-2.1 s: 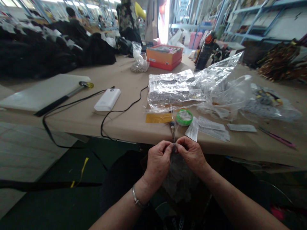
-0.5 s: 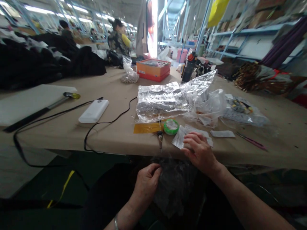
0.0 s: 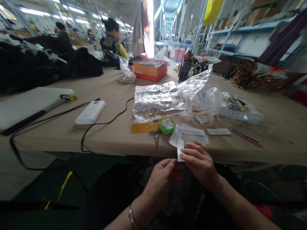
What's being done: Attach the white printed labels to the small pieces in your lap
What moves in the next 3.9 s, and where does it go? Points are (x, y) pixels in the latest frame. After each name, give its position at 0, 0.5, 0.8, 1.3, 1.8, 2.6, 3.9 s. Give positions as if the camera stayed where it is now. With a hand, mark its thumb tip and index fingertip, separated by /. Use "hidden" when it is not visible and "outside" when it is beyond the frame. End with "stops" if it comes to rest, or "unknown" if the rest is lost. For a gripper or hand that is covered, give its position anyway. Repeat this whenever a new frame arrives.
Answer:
white printed label: (180, 151) (177, 172) (176, 175) (183, 190) (182, 187) (179, 180) (176, 183)
white printed label: hidden hidden (199, 137) (186, 174) (183, 176) hidden hidden
white printed label: (219, 132) (219, 132) (219, 132) (219, 132) (219, 132) (221, 141) hidden
left hand: (177, 161)/(180, 164) (180, 161)/(182, 162) (179, 165)/(180, 166) (185, 168)/(189, 169) (188, 170)/(189, 169) (182, 168)/(182, 169) (179, 169)/(183, 172)
right hand: (185, 160)/(180, 159) (188, 145)/(189, 131) (193, 150)/(189, 143) (191, 172)/(188, 177) (185, 183)/(181, 188) (224, 150)/(220, 147) (188, 181)/(185, 164)

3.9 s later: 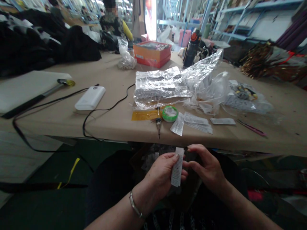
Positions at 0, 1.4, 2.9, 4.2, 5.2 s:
white printed label: (177, 167) (173, 173) (165, 172) (160, 164) (158, 145)
left hand: (180, 155)/(184, 158) (178, 160)/(181, 164) (173, 160)/(174, 167) (165, 152)/(168, 157) (156, 142)/(160, 145)
right hand: (189, 166)/(187, 151) (179, 162)/(174, 153) (168, 162)/(162, 153) (163, 148)/(165, 152) (162, 140)/(162, 144)

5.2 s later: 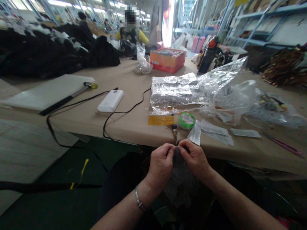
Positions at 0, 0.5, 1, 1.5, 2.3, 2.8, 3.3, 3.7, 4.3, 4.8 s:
white printed label: hidden hidden (195, 132) (202, 156) (198, 176) (198, 177) (198, 176) (198, 175) (199, 176) (200, 177)
left hand: (174, 149)/(177, 152) (174, 147)/(177, 151) (171, 157)/(173, 153) (201, 154)/(204, 158) (201, 165)/(202, 169) (201, 166)/(201, 170) (201, 165)/(201, 169) (201, 165)/(201, 169) (203, 166)/(201, 171) (205, 166)/(204, 170)
right hand: (180, 148)/(180, 152) (180, 147)/(179, 150) (200, 147)/(197, 138) (210, 168)/(203, 166) (209, 130)/(208, 118) (220, 133)/(213, 127) (220, 145)/(216, 136) (223, 146)/(222, 136) (226, 143)/(220, 140) (233, 141)/(228, 140)

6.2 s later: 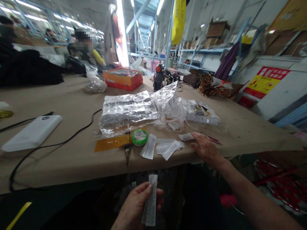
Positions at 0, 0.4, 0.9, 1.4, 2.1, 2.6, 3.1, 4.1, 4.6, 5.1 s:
white printed label: (150, 201) (151, 201) (153, 202) (154, 201) (152, 206) (150, 209) (149, 210) (147, 221) outside outside
white printed label: (187, 137) (185, 139) (192, 143) (198, 146) (154, 200) hidden hidden hidden hidden hidden
left hand: (158, 184)/(156, 187) (159, 185)/(156, 188) (160, 186)/(157, 188) (161, 186)/(159, 188) (160, 186)/(160, 187) (154, 189)/(156, 189) (153, 191)/(157, 197) (154, 202)/(158, 206) (155, 219)/(161, 227) (151, 216)/(158, 223)
right hand: (191, 143)/(190, 135) (190, 137)/(185, 133) (197, 146)/(193, 139) (200, 154)/(196, 151) (160, 203)/(155, 208) (154, 209)/(148, 216) (158, 199)/(152, 180) (154, 203)/(148, 188) (155, 220)/(148, 210) (151, 210)/(151, 207)

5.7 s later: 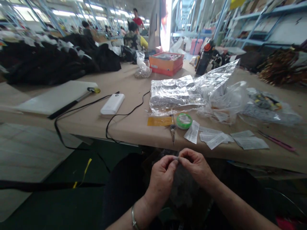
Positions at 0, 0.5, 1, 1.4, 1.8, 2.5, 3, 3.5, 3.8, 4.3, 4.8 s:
white printed label: (177, 159) (174, 151) (174, 150) (174, 147) (172, 154) hidden hidden hidden hidden hidden hidden
white printed label: hidden hidden hidden hidden hidden (192, 132) (199, 146) (196, 166) (198, 168) (200, 172) (196, 172)
white printed label: hidden hidden hidden hidden hidden hidden hidden (219, 139) (222, 143) (200, 167) hidden
left hand: (178, 161)/(180, 162) (172, 149)/(175, 152) (172, 146)/(174, 149) (171, 144)/(174, 148) (170, 153)/(174, 153) (177, 161)/(179, 166) (196, 155)/(200, 159) (200, 159)/(201, 160) (201, 159)/(204, 160) (205, 162)/(204, 163) (200, 162)/(200, 162)
right hand: (180, 159)/(181, 162) (176, 149)/(177, 152) (177, 146)/(176, 149) (177, 145)/(176, 147) (186, 140)/(182, 140) (197, 145)/(193, 138) (204, 155)/(199, 155) (219, 149)/(214, 143) (222, 152)/(218, 150) (204, 181)/(199, 181) (247, 155)/(249, 143)

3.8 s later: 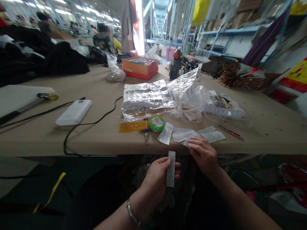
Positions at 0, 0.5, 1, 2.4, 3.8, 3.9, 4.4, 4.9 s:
white printed label: (171, 169) (171, 173) (169, 174) (164, 178) (166, 183) (165, 183) (159, 184) (154, 183)
white printed label: (189, 142) (172, 168) hidden hidden hidden hidden hidden hidden
white printed label: hidden (214, 137) (216, 136) (163, 174) hidden hidden hidden hidden
left hand: (173, 159)/(176, 160) (175, 162)/(175, 163) (173, 162)/(173, 163) (169, 164)/(169, 165) (172, 171)/(174, 177) (171, 171)/(174, 177) (165, 172)/(167, 176) (159, 170)/(162, 175)
right hand: (190, 149)/(186, 148) (175, 181)/(170, 183) (211, 148)/(212, 137) (168, 189)/(163, 179) (170, 170)/(165, 161) (169, 170)/(164, 161) (165, 171)/(160, 159) (160, 166)/(158, 161)

